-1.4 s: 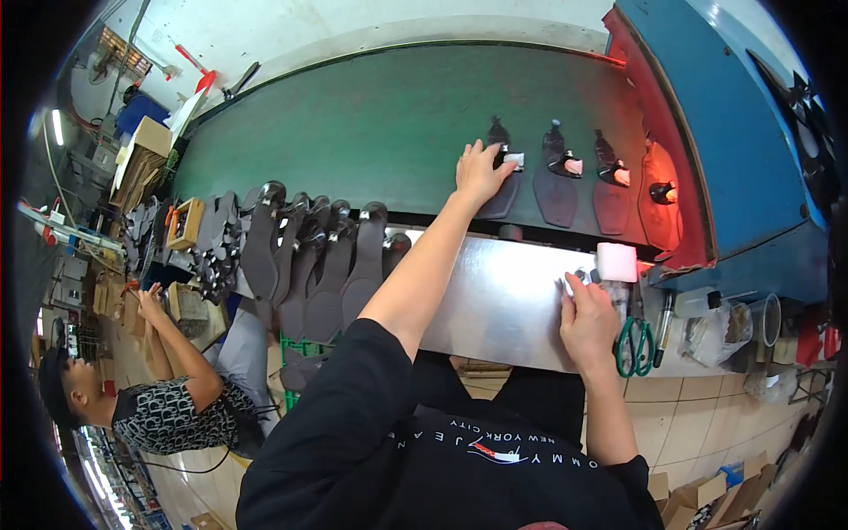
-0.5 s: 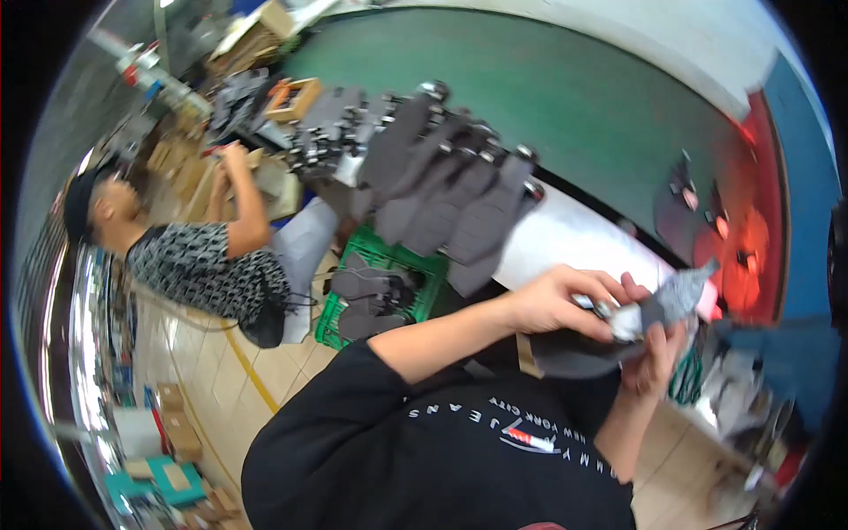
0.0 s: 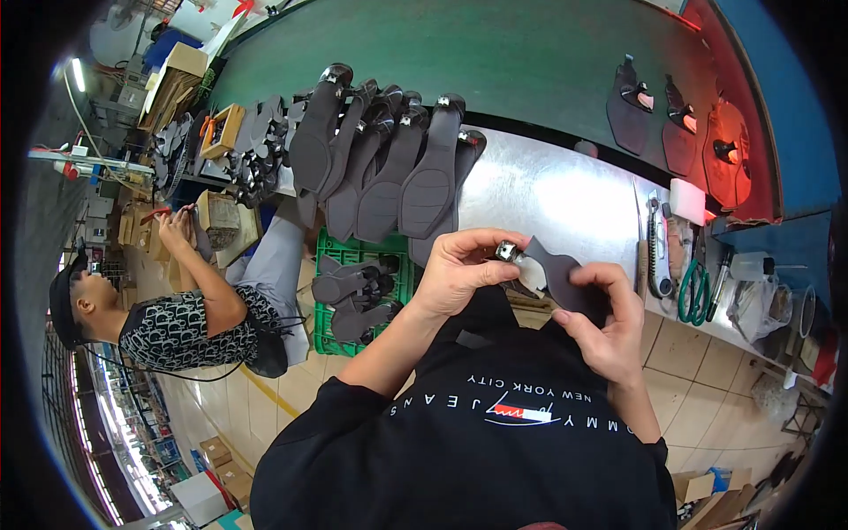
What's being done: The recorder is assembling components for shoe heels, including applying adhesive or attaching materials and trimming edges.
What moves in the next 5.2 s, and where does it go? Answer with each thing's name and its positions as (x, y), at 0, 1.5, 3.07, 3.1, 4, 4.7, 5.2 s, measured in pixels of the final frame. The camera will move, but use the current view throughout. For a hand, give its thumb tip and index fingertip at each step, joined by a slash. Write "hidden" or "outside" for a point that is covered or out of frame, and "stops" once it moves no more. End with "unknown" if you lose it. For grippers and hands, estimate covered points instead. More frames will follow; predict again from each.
black shoe sole: (572, 285) (584, 309) (567, 315) (566, 316) (570, 304) (571, 310) (572, 311)
glossy black heel: (519, 262) (531, 282) (526, 275) (526, 276) (518, 288) (515, 304) (507, 300)
left hand: (511, 275)/(517, 240) (507, 294)/(530, 264) (515, 262)/(532, 254) (516, 263)/(532, 254) (509, 268)/(526, 240) (522, 294)/(533, 289) (520, 296)/(522, 291)
right hand: (559, 314)/(582, 275) (558, 319)/(562, 284) (546, 321)/(544, 303) (544, 322)/(544, 304) (549, 306)/(560, 289) (543, 312)/(553, 311) (541, 310)/(550, 298)

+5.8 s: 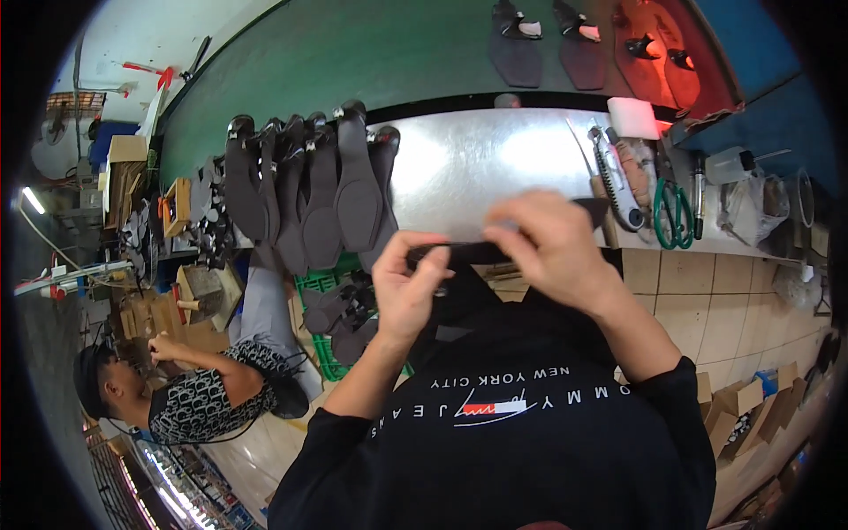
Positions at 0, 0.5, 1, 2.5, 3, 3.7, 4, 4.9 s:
black shoe sole: (497, 246) (477, 184) (509, 169) (388, 143) (417, 148) (382, 216) (353, 171) (356, 174)
glossy black heel: (427, 262) (442, 264) (457, 269) (427, 267) (450, 263) (267, 199) (320, 108) (326, 99)
glossy black heel: (523, 28) (523, 28) (523, 28) (523, 28) (523, 28) (523, 28) (523, 28) (502, 19)
wooden-handled awl: (595, 183) (566, 169) (498, 270) (494, 258) (487, 271) (578, 229) (578, 212) (578, 204)
left hand: (438, 248)/(438, 237) (436, 233)/(455, 228) (450, 221)/(468, 227) (379, 204)/(438, 211) (418, 202)/(452, 217) (316, 179)/(299, 197) (360, 93)/(334, 83) (512, 36)/(498, 26)
right hand: (505, 233)/(508, 218) (582, 180)/(569, 154) (502, 271)/(489, 230) (500, 272)/(497, 266) (488, 278)/(491, 277) (575, 236)/(570, 246) (580, 221)/(576, 227) (575, 179)/(569, 156)

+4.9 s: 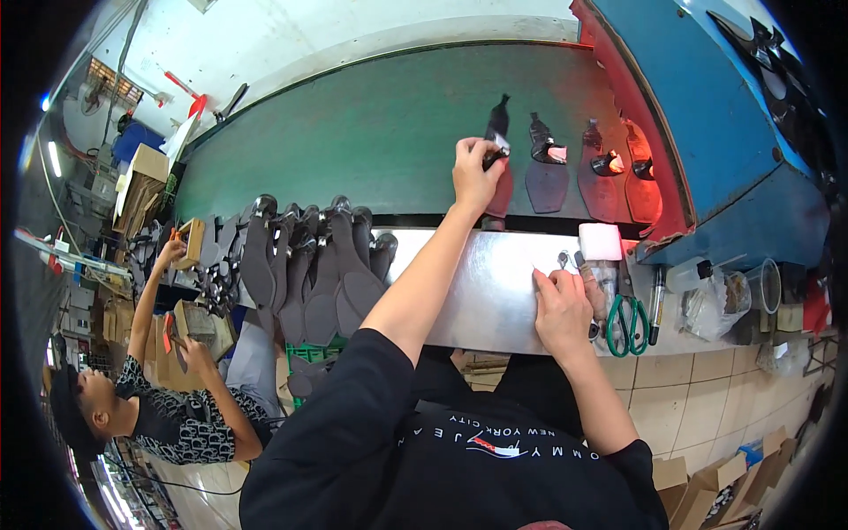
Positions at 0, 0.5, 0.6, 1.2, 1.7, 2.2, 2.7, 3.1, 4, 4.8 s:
black shoe sole: (498, 179) (523, 318) (527, 331) (472, 367) (474, 370) (472, 371) (476, 378) (479, 382) (482, 376) (477, 382)
glossy black heel: (496, 150) (464, 335) (444, 339) (422, 349) (426, 352) (428, 353) (434, 361) (438, 364) stops
left hand: (505, 160)/(495, 150) (460, 335)/(466, 317) (442, 338)/(450, 317) (425, 354)/(429, 328) (431, 363)/(433, 335) (431, 365)/(436, 338) (434, 375)/(441, 347) (434, 373)/(445, 350) (434, 359)/(454, 337) (428, 346)/(450, 339)
right hand: (541, 295)/(538, 275) (529, 316)/(521, 285) (528, 328)/(536, 302) (473, 383)/(475, 344) (475, 388)/(474, 352) (476, 388)/(473, 354) (473, 389)/(467, 357) (472, 391)/(467, 361) (472, 386)/(468, 354) (459, 399)/(457, 379)

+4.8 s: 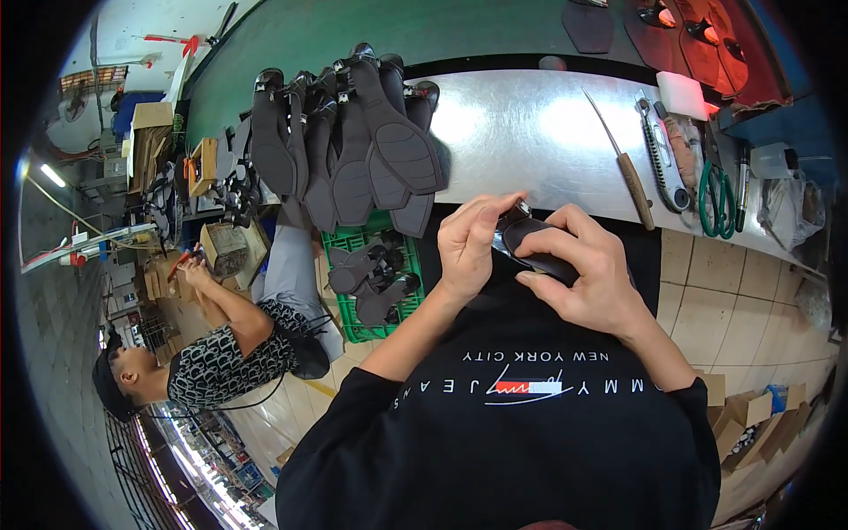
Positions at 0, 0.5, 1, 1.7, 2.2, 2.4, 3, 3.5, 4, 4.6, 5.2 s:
black shoe sole: (556, 254) (549, 245) (564, 249) (564, 250) (567, 247) (535, 231) (541, 144) (567, 138) (574, 185) (581, 193) (449, 111)
glossy black heel: (513, 223) (510, 215) (510, 236) (507, 248) (505, 246) (477, 230) (485, 227) (501, 236) (481, 226) (472, 226) (489, 233)
wooden-handled awl: (625, 166) (625, 166) (625, 166) (625, 166) (625, 166) (625, 166) (568, 229) (552, 220) (540, 241) stops
left hand: (489, 208)/(515, 199) (485, 199)/(515, 188) (501, 207)/(521, 203) (521, 238)/(525, 229) (518, 237)/(524, 231) (493, 220)/(496, 209) (476, 188)/(493, 192) (491, 185)/(507, 198) (412, 190)/(494, 199) (383, 193)/(488, 198) (452, 163)/(475, 208)
right hand: (532, 278)/(530, 250) (528, 264)/(533, 246) (543, 249)/(558, 236) (540, 249)/(557, 244) (541, 249)/(546, 243) (563, 210)/(563, 197) (575, 231)/(559, 197) (554, 230)/(539, 208) (535, 243)/(515, 218) (532, 252)/(526, 247) (534, 247)/(538, 248)

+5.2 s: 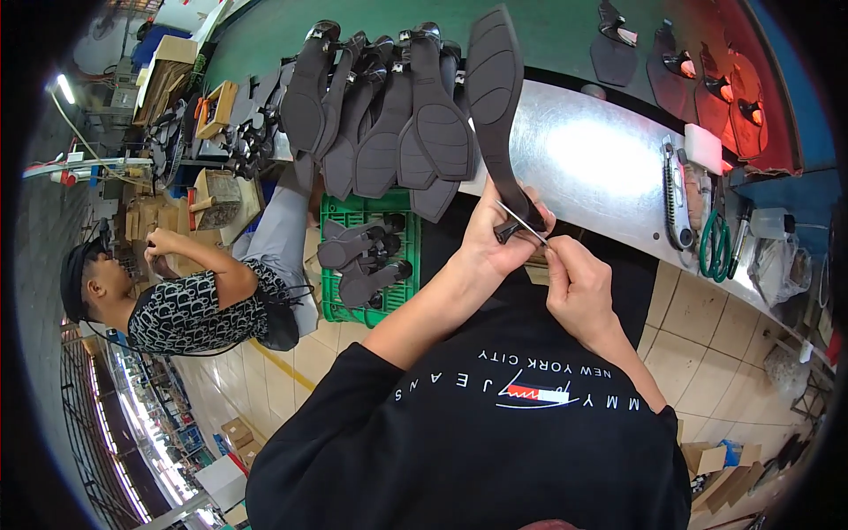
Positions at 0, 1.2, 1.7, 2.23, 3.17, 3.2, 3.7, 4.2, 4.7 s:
black shoe sole: (494, 109) (553, 149) (508, 119) (386, 149) (311, 99) stops
glossy black heel: (515, 228) (579, 227) (592, 217) (509, 137) (334, 36) stops
wooden-handled awl: (551, 249) (615, 231) (581, 260) (655, 241) (624, 234) (624, 235) (631, 232) (626, 249) (621, 247)
green plastic crate: (370, 260) (370, 260) (370, 260) (370, 260) (370, 260) (370, 260) (380, 257) (378, 261) (389, 267)
left hand: (489, 156)/(503, 203) (558, 200)/(579, 186) (571, 226)/(563, 159) (498, 160)/(463, 106) (295, 145)/(310, 128) (298, 154)/(313, 138) (403, 312)/(388, 303) (429, 297)/(410, 281) (428, 336)/(419, 322)
right hand: (550, 252)/(554, 253) (589, 229)/(589, 202) (584, 246)/(579, 200) (662, 221)/(642, 185) (626, 209)/(606, 187) (625, 210)/(606, 189) (628, 202)/(609, 188) (624, 214)/(604, 199) (621, 212)/(604, 199)

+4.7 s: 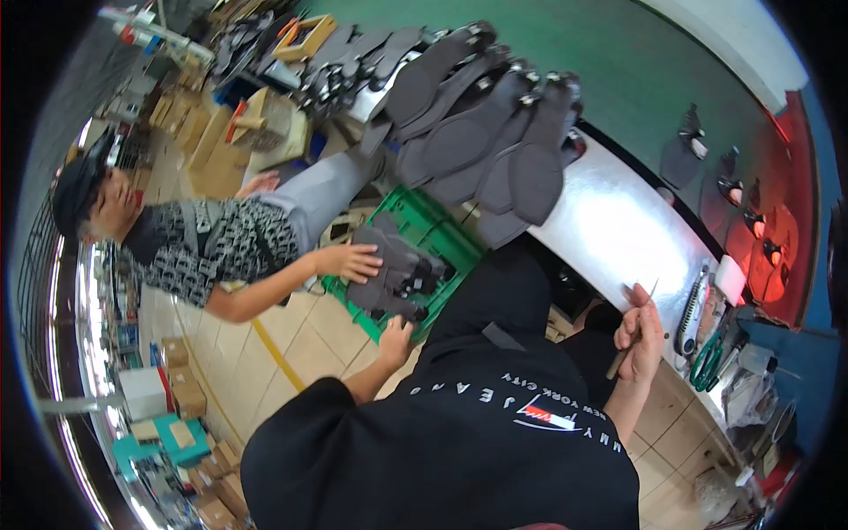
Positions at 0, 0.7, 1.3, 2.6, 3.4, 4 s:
black shoe sole: (681, 158) (681, 158) (676, 153) (632, 314) (631, 322) (635, 332)
glossy black heel: (693, 142) (693, 142) (683, 148) (613, 276) (613, 282) (614, 298)
wooden-handled awl: (633, 331) (677, 283) (682, 274) (683, 290) stops
green plastic crate: (408, 265) (494, 256) stops
left hand: (415, 343)/(413, 327) (613, 222)/(613, 203) (675, 156)/(672, 137) (593, 285)/(607, 262) (587, 295)/(608, 272) (582, 302)/(614, 286)
right hand: (647, 303)/(635, 286) (659, 292)/(660, 269) (660, 293)/(667, 265) (620, 339)/(644, 302) (618, 341)/(640, 305) (616, 340)/(638, 309)

